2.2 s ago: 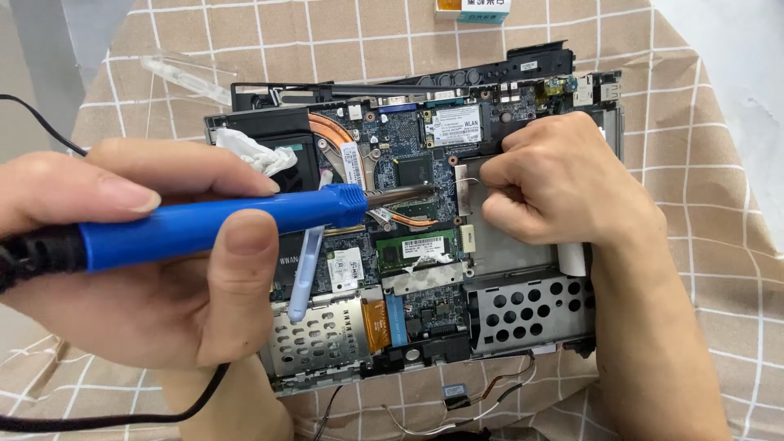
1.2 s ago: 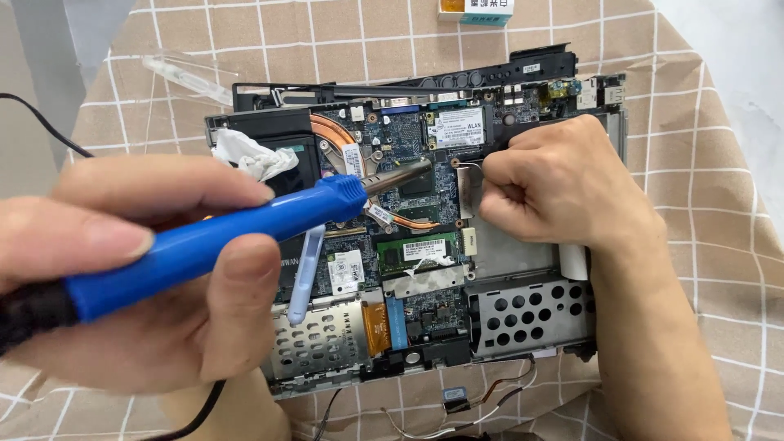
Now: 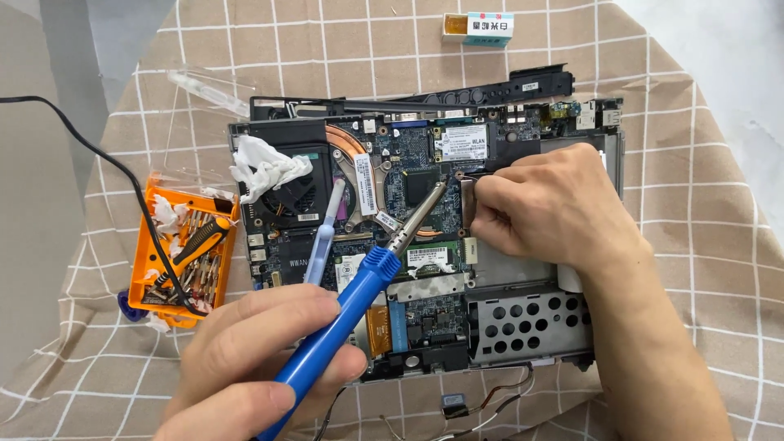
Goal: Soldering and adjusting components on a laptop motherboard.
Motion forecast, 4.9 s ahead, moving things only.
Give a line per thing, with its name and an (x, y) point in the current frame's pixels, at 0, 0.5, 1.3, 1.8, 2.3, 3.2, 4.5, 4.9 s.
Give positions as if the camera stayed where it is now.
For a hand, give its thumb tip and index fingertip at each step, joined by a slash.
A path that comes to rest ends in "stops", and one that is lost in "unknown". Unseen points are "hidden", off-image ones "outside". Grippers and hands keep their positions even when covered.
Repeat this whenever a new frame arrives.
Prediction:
blue soldering iron: (353, 300) (352, 298) (343, 307) (230, 307) (295, 282) (333, 306) (335, 295) (286, 275)
left hand: (369, 375)/(284, 373) (361, 370)/(289, 367) (343, 394)/(255, 390) (215, 345)/(63, 364) (300, 308)/(233, 346) (342, 343)/(231, 369) (346, 324)/(275, 352) (260, 323)/(236, 286)
right hand: (478, 192)/(512, 215) (480, 194)/(512, 214) (487, 195)/(513, 213) (478, 180)/(473, 174) (490, 164)/(479, 170) (490, 154)/(480, 156) (499, 151)/(481, 152) (499, 146)/(484, 149)

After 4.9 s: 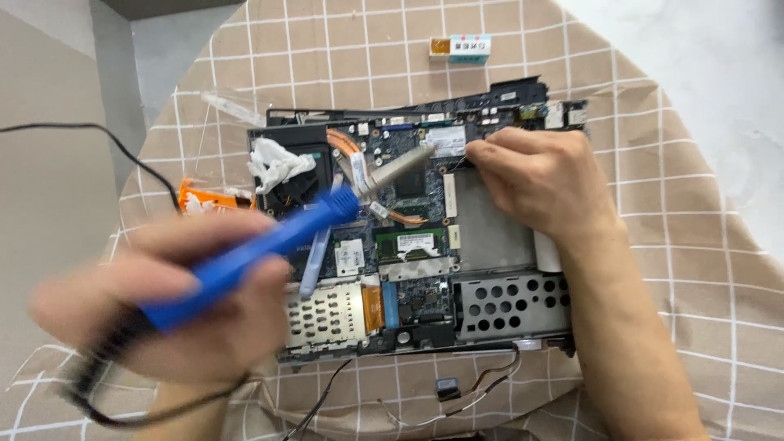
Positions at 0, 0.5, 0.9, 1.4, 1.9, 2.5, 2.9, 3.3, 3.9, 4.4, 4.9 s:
blue soldering iron: (288, 234) outside outside outside outside outside (209, 198) (265, 200) (267, 202) (269, 205) (279, 210)
left hand: (266, 271)/(248, 240) outside outside outside outside outside (169, 194)/(88, 191) (246, 201)/(170, 197) (251, 203)/(175, 201) (251, 205)/(174, 203) (260, 210)/(186, 208)
right hand: (482, 144)/(469, 148) (491, 161)/(470, 149) (492, 162)/(472, 150) (493, 158)/(474, 152) (491, 161)/(472, 152) (490, 162)/(470, 150) (483, 148)/(463, 145) (484, 145)/(462, 138) (481, 144)/(459, 140) stops

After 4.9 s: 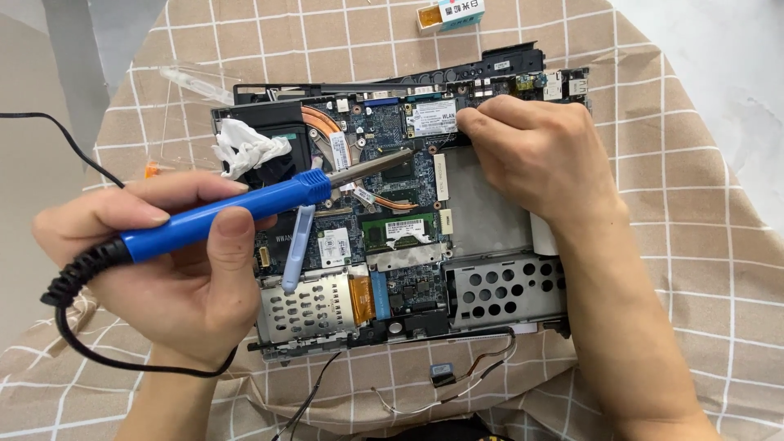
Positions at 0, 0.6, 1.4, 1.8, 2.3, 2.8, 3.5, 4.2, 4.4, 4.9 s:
blue soldering iron: (260, 203) (267, 222) (301, 234) (303, 243) (292, 248) (302, 253) (310, 253) stops
thin solder wire: (452, 136) (450, 138) (443, 135) (447, 142) (443, 156) (438, 150) stops
left hand: (237, 204)/(146, 206) (256, 238)/(168, 246) (313, 247)/(252, 274) (313, 262)/(254, 290) (300, 267)/(237, 297) (314, 279)/(253, 309) (323, 272)/(266, 304) (323, 272)/(266, 304) (325, 273)/(268, 302) (329, 273)/(276, 308)
right hand: (485, 117)/(463, 113) (486, 119)/(464, 116) (474, 118)/(453, 109) (460, 132)/(456, 131) (457, 147)/(456, 146) (454, 142)/(454, 138) stops

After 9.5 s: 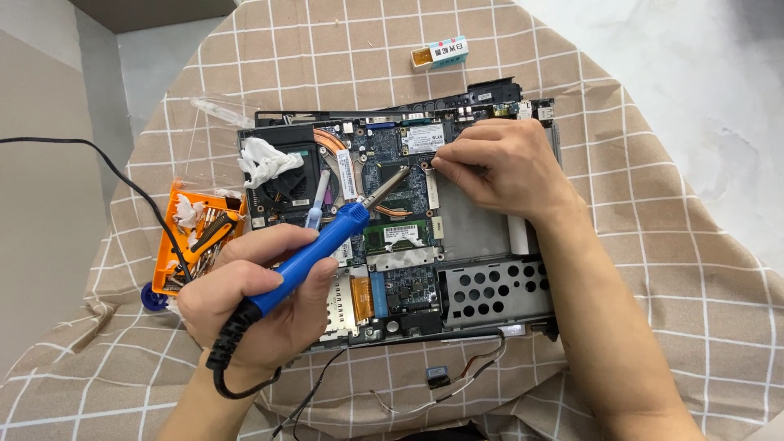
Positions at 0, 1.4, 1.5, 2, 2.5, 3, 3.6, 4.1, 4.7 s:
blue soldering iron: (320, 249) (357, 79) (299, 80) (308, 99) (304, 96) (303, 94) (306, 93) (310, 88) (311, 87)
left hand: (333, 265)/(286, 287) (395, 47)/(368, 49) (311, 33)/(303, 42) (322, 54)/(307, 70) (313, 50)/(303, 65) (313, 51)/(302, 59) (313, 51)/(299, 61) (307, 38)/(298, 50) (309, 37)/(300, 49)

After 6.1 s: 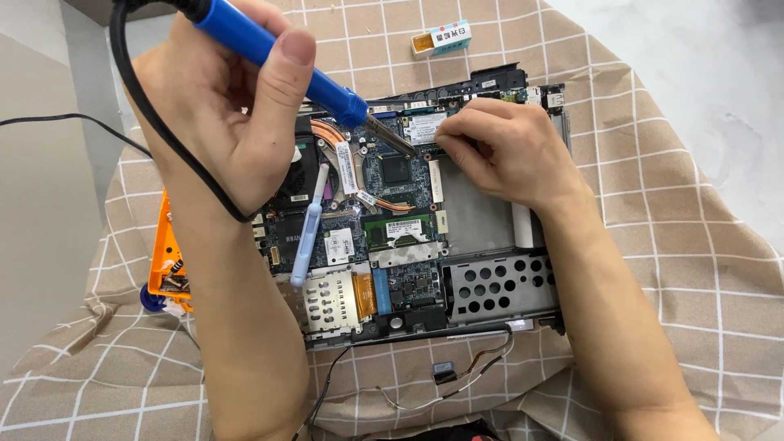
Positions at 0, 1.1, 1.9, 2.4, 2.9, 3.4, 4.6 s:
blue soldering iron: (304, 80) (286, 75) (297, 87) (332, 151) (345, 209) (259, 155) (228, 61)
left hand: (299, 30)/(288, 36) (274, 24)/(266, 35) (299, 47)/(286, 47) (391, 168)/(361, 134) (356, 236)/(359, 202) (309, 176)/(280, 127) (41, 50)/(93, 57)
right hand: (444, 138)/(443, 136) (446, 136)/(446, 133) (445, 136)/(444, 134) (449, 138)/(444, 134) (444, 141)/(442, 139) (445, 135)/(441, 135) (457, 147)/(455, 150)

